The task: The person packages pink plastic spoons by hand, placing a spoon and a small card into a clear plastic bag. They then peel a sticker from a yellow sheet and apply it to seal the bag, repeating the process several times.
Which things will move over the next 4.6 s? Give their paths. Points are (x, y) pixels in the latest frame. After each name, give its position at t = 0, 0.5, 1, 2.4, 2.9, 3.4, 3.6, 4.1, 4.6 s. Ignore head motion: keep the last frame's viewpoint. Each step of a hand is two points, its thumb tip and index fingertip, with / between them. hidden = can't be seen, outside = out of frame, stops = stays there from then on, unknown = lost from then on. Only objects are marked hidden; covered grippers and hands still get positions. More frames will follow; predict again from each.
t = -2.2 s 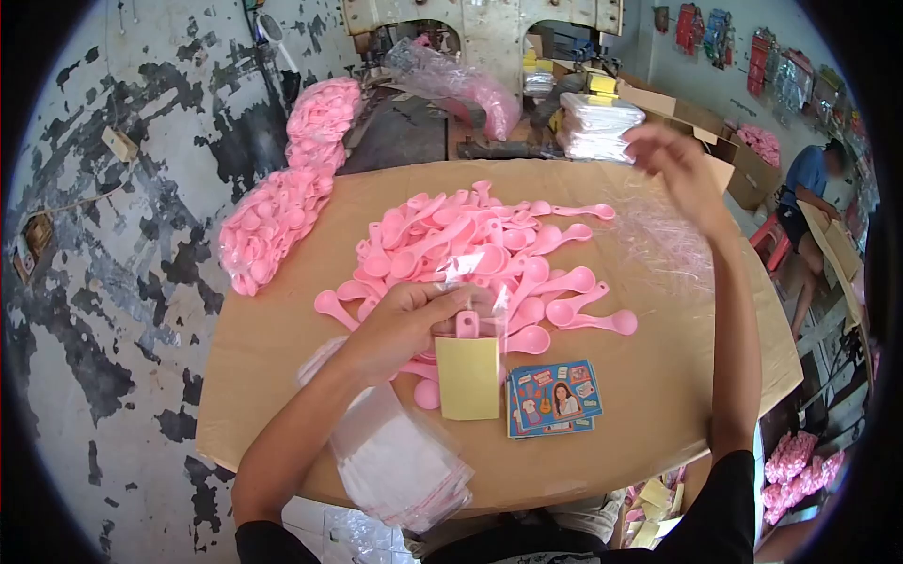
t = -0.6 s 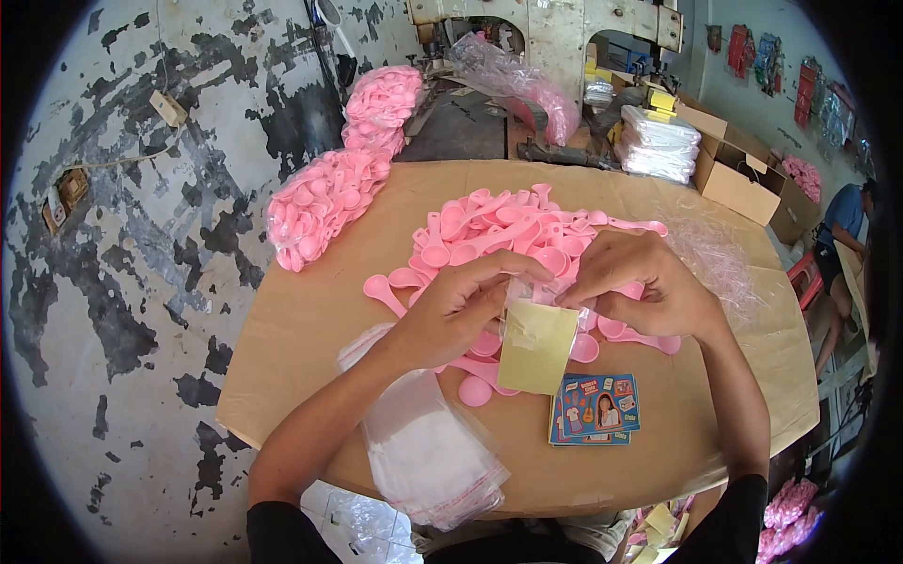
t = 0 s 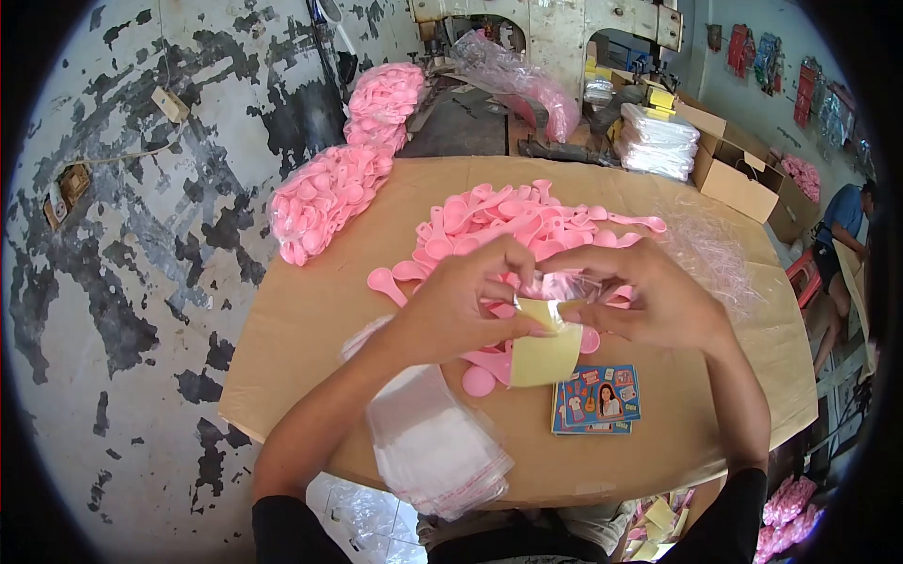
clear plastic bag: hidden hidden (443, 419) (467, 265) (450, 251) (516, 275) (519, 292) (515, 287) (502, 281)
blue picture card with yellow back: (600, 396) (600, 396) hidden (577, 285) (551, 318) (531, 297) (529, 302) (464, 281) (461, 277)
left hand: (536, 314)/(533, 276) (399, 472)/(410, 436) (428, 503)/(444, 460) (503, 257)/(506, 255) (534, 278)/(532, 266) (557, 308)/(557, 285) (505, 253)/(540, 245) (537, 308)/(514, 248) (516, 298)/(504, 247)
right hand: (595, 295)/(556, 267) (595, 440)/(595, 415) (484, 405)/(494, 400) (596, 291)/(584, 294) (580, 323)/(574, 320) (572, 319)/(553, 322) (568, 319)/(550, 314) (612, 281)/(569, 295) (641, 222)/(633, 213)

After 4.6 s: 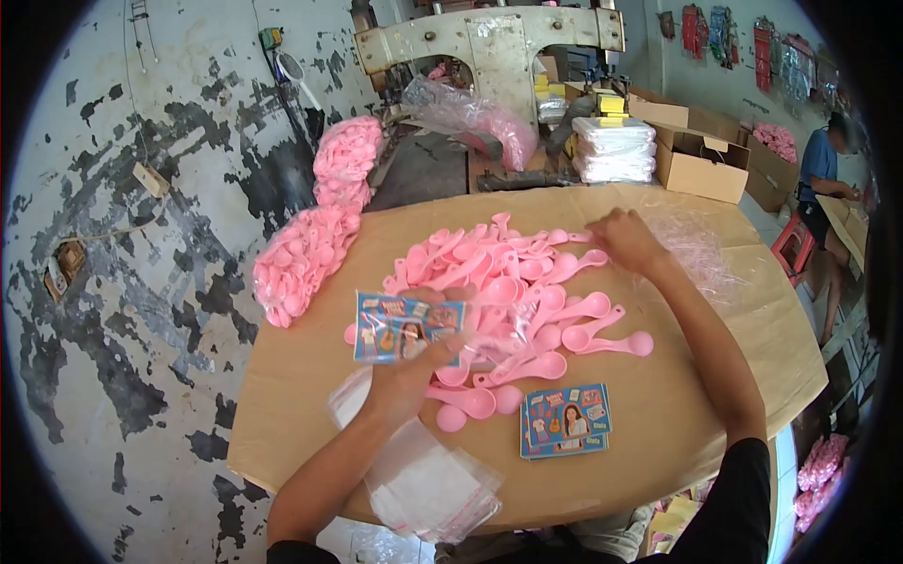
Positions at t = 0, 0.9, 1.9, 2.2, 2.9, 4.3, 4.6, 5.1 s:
clear plastic bag: (440, 329) (439, 332) (411, 318) (429, 330) (435, 325) (435, 311) (473, 338) (503, 272)
blue picture card with yellow back: (409, 329) (405, 333) (379, 326) (391, 333) (394, 325) (380, 312) (424, 336) (458, 294)
pink plastic spoon: (587, 235) (613, 218) (604, 289) (564, 315) (575, 293) (564, 301) (537, 347) (576, 243)
left hand: (456, 342)/(438, 298) (449, 339)/(437, 292) (428, 322)/(408, 268) (443, 334)/(422, 288) (442, 331)/(424, 293) (416, 303)/(404, 271) (455, 330)/(454, 295) (410, 303)/(440, 272)
right hand: (600, 236)/(592, 230) (620, 212)/(625, 212) (597, 255)/(575, 264) (548, 321)/(537, 321) (558, 304)/(552, 320) (583, 300)/(577, 298) (571, 336)/(560, 330) (595, 230)/(604, 223)

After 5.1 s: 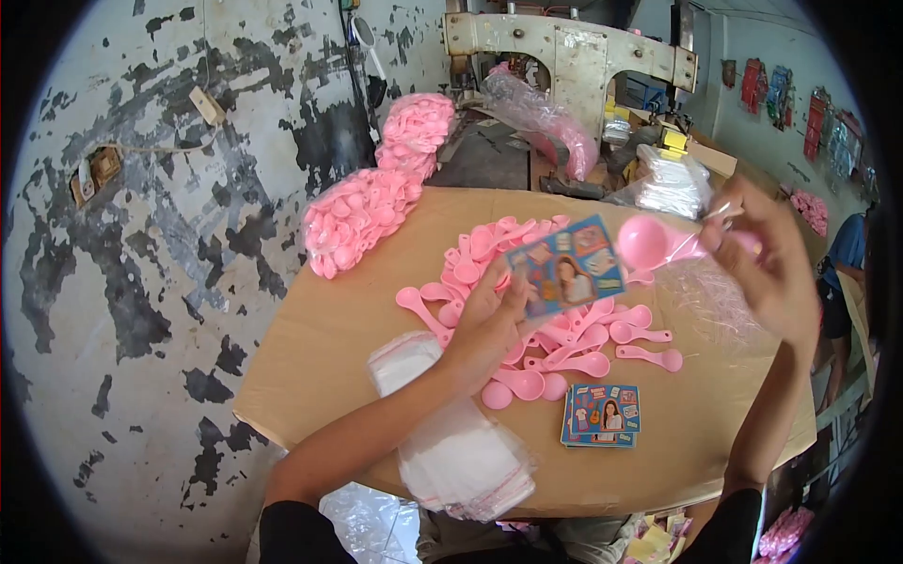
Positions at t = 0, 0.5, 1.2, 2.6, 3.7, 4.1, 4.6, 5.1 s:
clear plastic bag: (610, 257) (636, 322) (566, 362) (541, 347) (538, 335) (537, 344) (537, 356) (553, 350)
blue picture card with yellow back: (566, 268) (635, 348) (564, 384) (540, 374) (535, 353) (535, 356) (537, 367) (551, 368)
pink plastic spoon: (677, 244) (633, 311) (572, 357) (552, 343) (550, 321) (547, 325) (546, 331) (556, 327)
left hand: (513, 269)/(531, 250) (601, 359)/(589, 292) (564, 341)/(570, 319) (529, 291)/(542, 279) (536, 286)/(552, 276) (532, 308)/(546, 299) (520, 320)/(528, 323) (524, 338)/(520, 300)
right hand: (696, 236)/(703, 232) (636, 272)/(643, 278) (607, 302)/(601, 281) (711, 253)/(708, 239) (570, 307)/(555, 296) (582, 318)/(563, 305) (588, 326)/(569, 324) (570, 340)/(553, 300)

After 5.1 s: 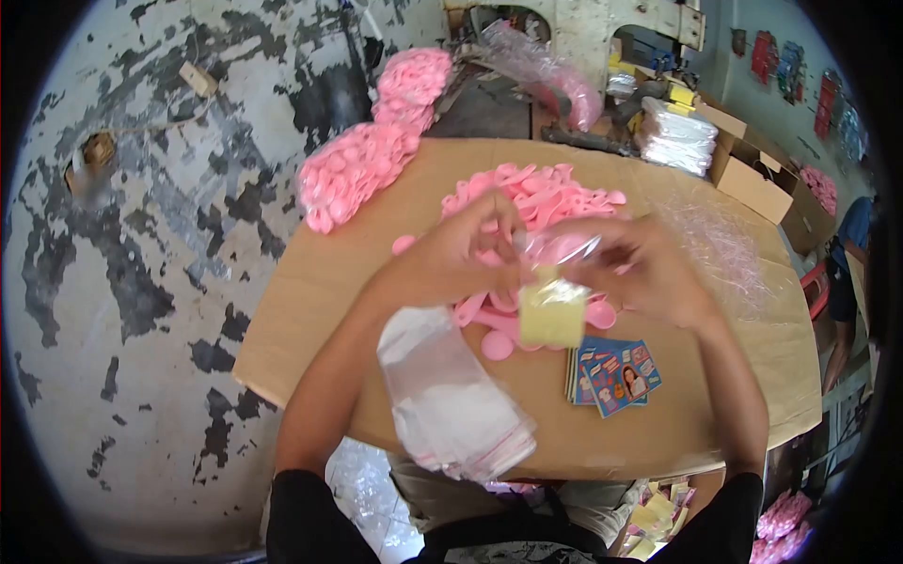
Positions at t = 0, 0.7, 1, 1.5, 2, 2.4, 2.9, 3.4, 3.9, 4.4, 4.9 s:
clear plastic bag: hidden (443, 376) (482, 358) (570, 230) (541, 233) (532, 226) (566, 260) (597, 264) (555, 255) (560, 255) (552, 251)
blue picture card with yellow back: (621, 376) (621, 376) (621, 376) (621, 376) (608, 320) (610, 283) (584, 300) (594, 281) (512, 247) (515, 250) (508, 243)
pink plastic spoon: (668, 312) (668, 312) (668, 312) (668, 312) (668, 312) (668, 312) (668, 312) (668, 312) (655, 309) (650, 280) (658, 268)
left hand: (521, 280)/(516, 239) (427, 433)/(429, 412) (432, 444)/(444, 419) (576, 219)/(573, 198) (560, 256)/(563, 243) (573, 255)/(570, 241) (601, 311)/(598, 290) (581, 291)/(579, 258) (556, 259)/(536, 210) (559, 261)/(547, 217) (547, 246)/(536, 206)
right hand: (571, 282)/(552, 239) (481, 387)/(500, 376) (525, 336)/(521, 336) (640, 322)/(630, 301) (625, 317)/(620, 309) (623, 294)/(614, 291) (611, 321)/(602, 317) (620, 298)/(609, 294) (687, 270)/(650, 273) (673, 298)/(673, 288) (681, 261)/(671, 264)

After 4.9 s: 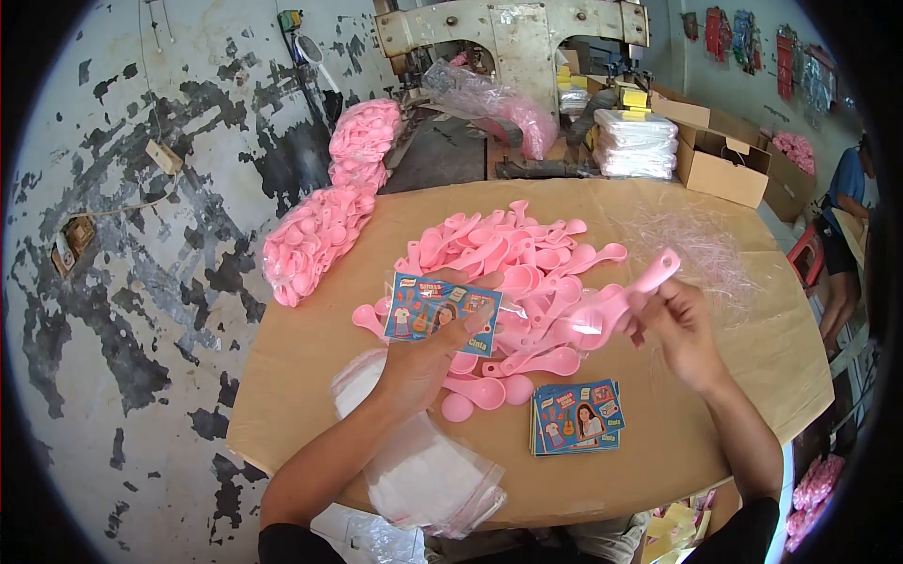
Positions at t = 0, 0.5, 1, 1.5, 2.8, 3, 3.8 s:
clear plastic bag: (483, 319) (507, 337) (542, 253) (505, 345) (503, 374) (496, 358) (481, 348)
blue picture card with yellow back: (442, 314) (466, 330) (496, 255) (511, 372) (500, 406) (497, 385) (482, 369)
pink plastic spoon: (625, 296) (552, 346) (587, 255) (498, 353) (520, 369) (509, 351) (500, 328)
left hand: (474, 317)/(463, 273) (515, 348)/(494, 294) (452, 294)/(464, 252) (538, 382)/(544, 333) (490, 325)/(509, 302) (471, 292)/(498, 284) (458, 287)/(475, 269)
right hand: (634, 301)/(623, 305) (586, 371)/(574, 345) (635, 221)/(635, 238) (497, 311)/(504, 286) (535, 258)/(546, 251) (672, 177)/(665, 173) (492, 315)/(484, 304)

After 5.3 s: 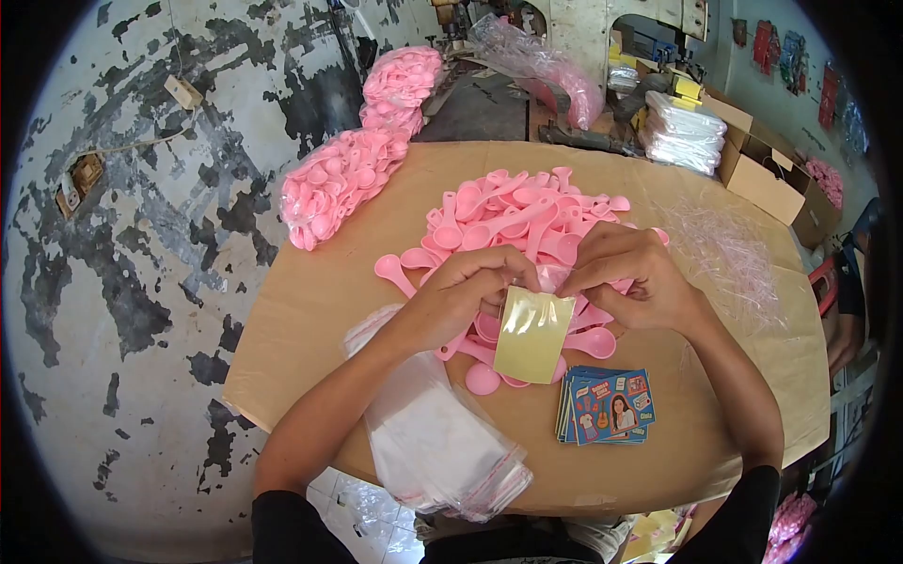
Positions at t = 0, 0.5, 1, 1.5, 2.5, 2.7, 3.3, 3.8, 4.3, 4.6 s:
clear plastic bag: (535, 324) (543, 308) (732, 498) hidden hidden hidden hidden hidden hidden hidden
blue picture card with yellow back: (533, 336) (542, 320) (731, 505) hidden hidden hidden hidden hidden hidden hidden
pink plastic spoon: (549, 288) (553, 269) (740, 484) hidden hidden hidden hidden hidden hidden hidden
pile of pink plastic spoons: (519, 247) (519, 247) (519, 247) (519, 247) (547, 292) (543, 293) (565, 293) (557, 283) stops
left hand: (509, 283)/(531, 288) (524, 302)/(526, 263) (527, 294)/(544, 240) (493, 255)/(506, 226) (563, 327)/(568, 259) (569, 212)/(560, 186) (630, 240)/(641, 214) (392, 387)/(415, 358) (415, 475)/(427, 446) (427, 497)/(435, 483)
right hand: (601, 290)/(570, 292) (569, 292)/(556, 255) (765, 457)/(750, 446) (737, 347)/(735, 340) (735, 333)/(734, 325) (736, 339)/(734, 331) (758, 318)/(753, 308) (782, 215)/(771, 202) (479, 430)/(493, 400) (493, 416)/(493, 404)

